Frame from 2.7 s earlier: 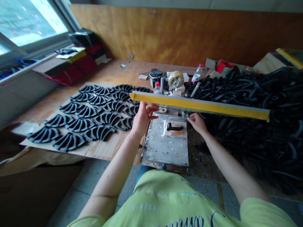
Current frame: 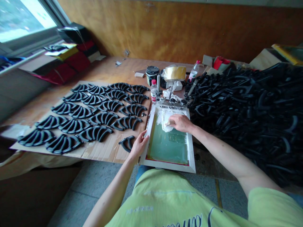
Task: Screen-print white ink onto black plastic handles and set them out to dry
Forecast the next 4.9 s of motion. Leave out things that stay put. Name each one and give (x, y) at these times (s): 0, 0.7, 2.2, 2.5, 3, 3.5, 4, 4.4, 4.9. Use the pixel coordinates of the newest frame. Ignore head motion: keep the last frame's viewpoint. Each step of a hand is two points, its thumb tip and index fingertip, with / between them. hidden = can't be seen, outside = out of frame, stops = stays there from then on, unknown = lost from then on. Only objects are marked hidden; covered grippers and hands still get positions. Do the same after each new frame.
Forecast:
screen-printing frame with green mesh and yellow edge: (169, 140) (184, 105) (174, 130) (169, 138) (169, 140) (171, 140) (184, 107) stops
small squeegee: (169, 123) (177, 97) (177, 97) (172, 107) (169, 122) (171, 104) (172, 94) stops
curved black plastic handle: hidden (170, 126) (119, 148) stops
curved black plastic handle: hidden hidden hidden hidden hidden hidden (171, 126) (112, 150) hidden
curved black plastic handle: hidden hidden hidden hidden hidden hidden hidden (208, 142) (172, 126)
left hand: (149, 136)/(147, 131) (151, 116)/(157, 117) (137, 114)/(146, 117) (149, 136)/(146, 130) (149, 136)/(148, 131) (145, 129)/(146, 126) (156, 120)/(160, 121) (119, 149)/(127, 152) unknown
right hand: (169, 125)/(167, 123) (174, 130)/(174, 126) (189, 120)/(185, 117) (171, 110)/(170, 104) (172, 125)/(171, 126) (176, 104)/(174, 94) (174, 130)/(173, 128) (205, 142)/(204, 143) (177, 130)/(173, 127)

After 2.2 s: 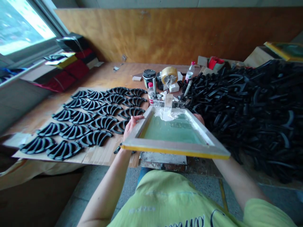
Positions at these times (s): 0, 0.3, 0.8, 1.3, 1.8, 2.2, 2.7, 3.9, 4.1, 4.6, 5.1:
screen-printing frame with green mesh and yellow edge: (171, 131) (167, 139) (167, 140) (168, 140) (179, 107) (179, 107) (179, 107) (167, 140) (167, 141) (168, 141) (190, 104)
small squeegee: (169, 101) (166, 108) (165, 123) (167, 106) (168, 96) (168, 96) (168, 96) (166, 118) (167, 130) (166, 118) (166, 93)
curved black plastic handle: hidden hidden hidden hidden (169, 127) (112, 154) hidden (113, 156) stops
curved black plastic handle: hidden hidden hidden hidden hidden (207, 140) (171, 127) hidden hidden hidden (171, 127)
left hand: (133, 117)/(143, 119) (147, 137)/(145, 132) (147, 137)/(146, 133) (142, 130)/(144, 128) (153, 121)/(157, 123) (119, 153)/(127, 155) unknown
right hand: (186, 120)/(182, 117) (168, 111)/(167, 105) (170, 126)/(168, 127) (172, 105)/(170, 95) (172, 131)/(171, 129) (204, 141)/(203, 142) (175, 130)/(171, 128) (169, 120)/(168, 120) (172, 128)/(169, 130) (167, 120)/(164, 115) (181, 123)/(181, 119)

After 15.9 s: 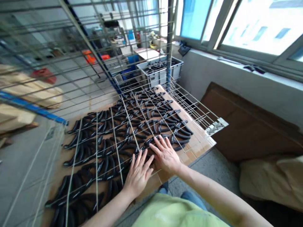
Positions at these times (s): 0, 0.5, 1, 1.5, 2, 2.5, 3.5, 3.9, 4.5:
hinged wire drying shelf: (128, 129) (172, 110) (206, 95) (202, 99) (205, 100) hidden hidden hidden hidden
bare taped cardboard sheet: (246, 129) (246, 129) (248, 125) (240, 130) (275, 148) outside outside outside outside
right hand: (154, 156)/(149, 145) (243, 118)/(239, 117) (264, 123)/(265, 121) (254, 126)/(253, 126) outside unknown

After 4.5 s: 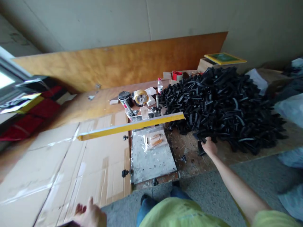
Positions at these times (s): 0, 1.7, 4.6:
screen-printing frame with green mesh and yellow edge: (135, 125) (149, 142) (152, 121)
curved black plastic handle: (201, 145) hidden (114, 174)
right hand: (203, 142)/(205, 139) (168, 126)/(165, 125) (157, 140)/(154, 139)

